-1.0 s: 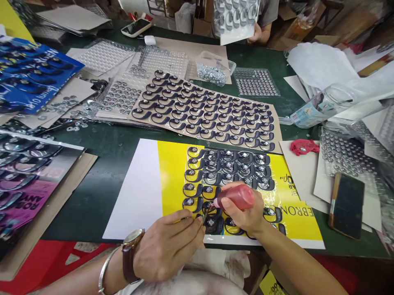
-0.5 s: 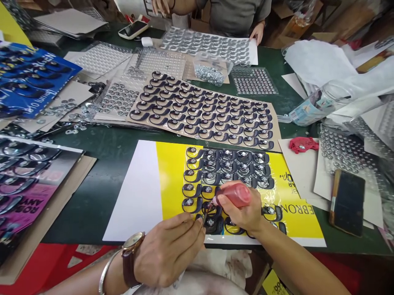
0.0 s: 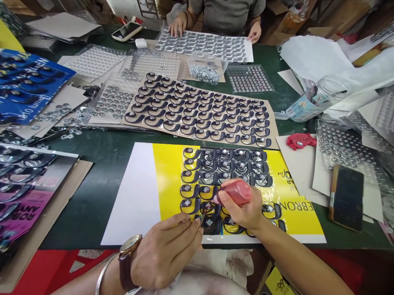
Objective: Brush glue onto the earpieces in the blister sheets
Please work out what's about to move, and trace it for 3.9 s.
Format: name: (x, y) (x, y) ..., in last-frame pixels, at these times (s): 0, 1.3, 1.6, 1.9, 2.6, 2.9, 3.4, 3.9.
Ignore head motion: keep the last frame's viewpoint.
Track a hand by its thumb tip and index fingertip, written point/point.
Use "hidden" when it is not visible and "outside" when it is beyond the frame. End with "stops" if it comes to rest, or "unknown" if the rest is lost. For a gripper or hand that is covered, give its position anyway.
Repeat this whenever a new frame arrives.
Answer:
red glue squeeze bottle: (235, 193) (232, 198) (261, 193) (270, 177) (227, 176) (228, 174) (231, 172) (231, 172)
thin metal tweezers: (187, 228) (182, 227) (183, 229) (181, 243) (193, 213) stops
left hand: (195, 250)/(203, 236) (186, 225)/(200, 223) (186, 228)/(202, 226) (188, 238)/(203, 230) (197, 230)/(205, 218) (197, 231)/(206, 219) (196, 230)/(205, 217) (196, 224)/(205, 213)
right hand: (221, 194)/(223, 189) (217, 198)/(219, 198) (249, 199)/(245, 189) (264, 174)/(257, 175) (214, 180)/(214, 179) (216, 177)/(217, 178) (218, 174)/(221, 172) (219, 173)/(221, 177)

